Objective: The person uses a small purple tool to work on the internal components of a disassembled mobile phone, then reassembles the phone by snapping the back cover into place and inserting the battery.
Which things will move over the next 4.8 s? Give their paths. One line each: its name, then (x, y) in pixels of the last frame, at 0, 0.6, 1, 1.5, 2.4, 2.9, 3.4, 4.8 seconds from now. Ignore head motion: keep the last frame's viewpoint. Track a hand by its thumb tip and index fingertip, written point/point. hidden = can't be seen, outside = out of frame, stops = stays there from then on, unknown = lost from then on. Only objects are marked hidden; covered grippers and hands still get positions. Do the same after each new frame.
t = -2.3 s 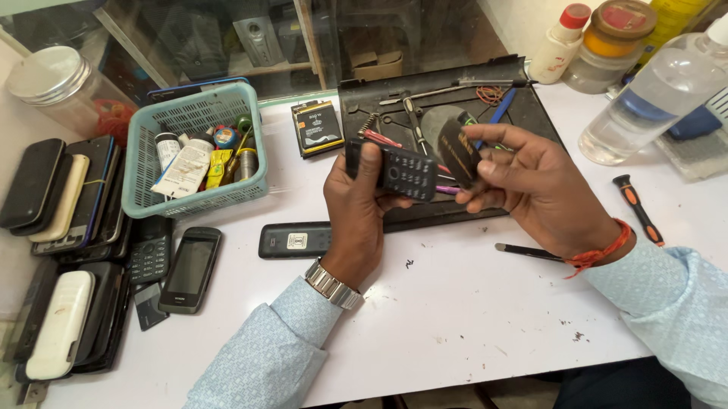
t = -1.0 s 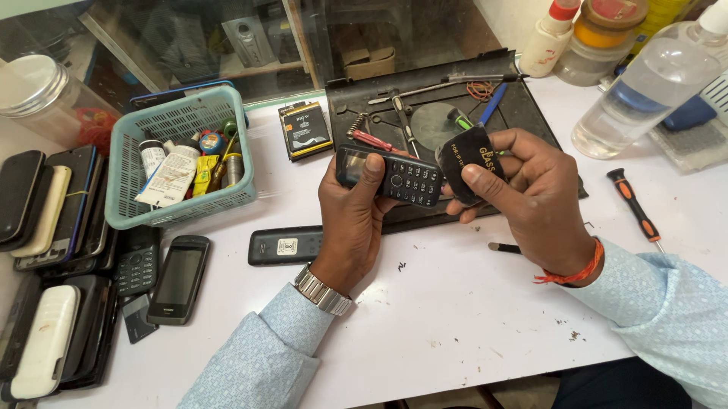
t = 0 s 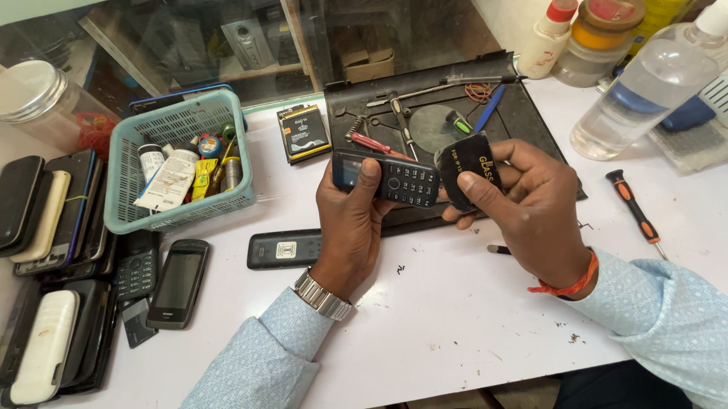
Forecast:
black keypad mobile phone: (388, 180) (382, 180) (374, 183) (374, 192) (382, 201) (386, 202) (395, 206) (371, 198)
thin black pry card with gold lettering: (468, 172) (464, 186) (449, 193) (450, 208) (456, 214) (455, 218) (455, 217) (432, 210)
left hand: (371, 159)/(378, 156) (372, 156)/(364, 140) (350, 151)/(344, 123) (316, 139)/(341, 154) (337, 145)/(358, 160) (343, 146)/(366, 164) (361, 148)/(380, 166) (317, 152)/(336, 166)
right hand: (468, 177)/(463, 167) (454, 186)/(448, 179) (443, 189)/(430, 190) (442, 204)/(433, 200) (444, 213)/(444, 210) (440, 222)/(442, 220) (440, 221)/(444, 214) (421, 216)/(420, 211)

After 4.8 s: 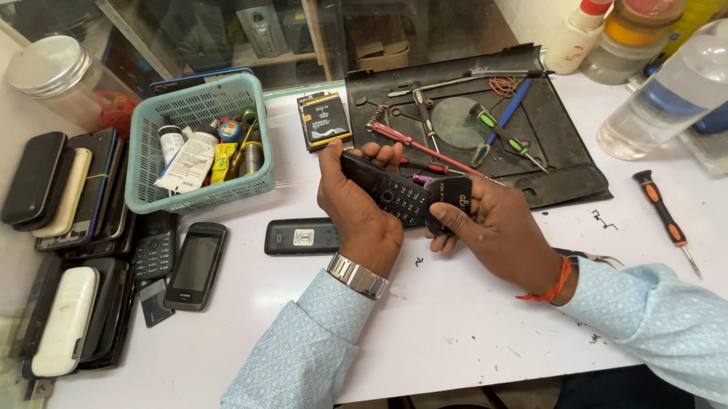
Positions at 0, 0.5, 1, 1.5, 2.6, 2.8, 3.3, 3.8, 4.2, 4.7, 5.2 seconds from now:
black keypad mobile phone: (387, 190) (393, 179) (388, 181) (394, 183) (399, 188) (398, 187) (390, 181) (391, 183) (398, 182) (402, 182) (407, 187)
thin black pry card with gold lettering: (448, 204) (454, 201) (450, 210) (446, 210) (444, 233) (442, 233) (442, 211) (433, 224) (439, 220) (438, 223) (454, 226)
left hand: (335, 141)/(354, 156) (336, 147)/(362, 121) (326, 154)/(365, 142) (340, 157)/(375, 148) (338, 163)/(370, 150) (337, 164)/(369, 149) (331, 162)/(353, 144) (329, 165)/(356, 144) (331, 164)/(367, 139) (340, 157)/(372, 141) (338, 149)/(377, 143)
right hand: (437, 210)/(436, 204) (444, 195)/(437, 186) (492, 200)/(432, 165) (463, 227)/(456, 204) (464, 234)/(442, 212) (460, 233)/(438, 213) (454, 216)/(453, 197) (445, 235)/(445, 225) (449, 228)/(450, 219) (451, 231)/(453, 223) (460, 206)/(468, 185)

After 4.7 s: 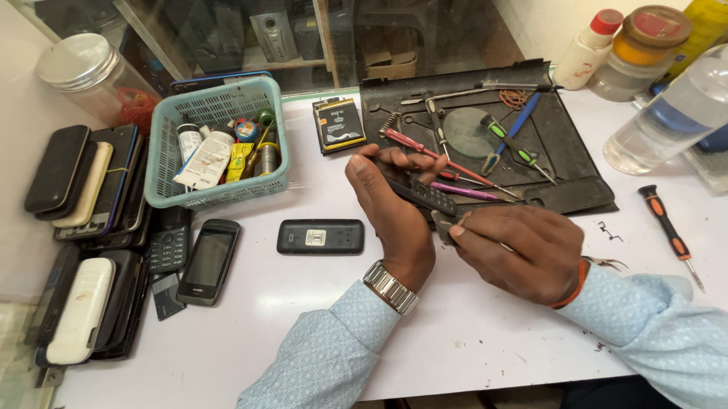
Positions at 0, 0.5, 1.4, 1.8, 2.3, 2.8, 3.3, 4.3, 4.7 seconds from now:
black keypad mobile phone: (412, 187) (416, 192) (444, 188) (436, 179) (429, 154) (430, 169) stops
thin black pry card with gold lettering: (446, 228) (459, 231) (459, 251) (457, 249) (481, 232) (481, 242) (477, 242) (417, 312) (417, 312)
left hand: (353, 161)/(383, 146) (351, 153)/(388, 149) (414, 140)/(430, 145) (435, 149)/(425, 130) (440, 187)/(403, 112) (446, 207)/(401, 119) (452, 208)/(400, 122) (458, 218)/(406, 113) (456, 218)/(399, 114)
right hand: (459, 237)/(462, 229) (469, 213)/(477, 192) (471, 235)/(451, 183) (463, 231)/(447, 172) (457, 213)/(449, 153) (471, 230)/(451, 167) (469, 225)/(454, 174) stops

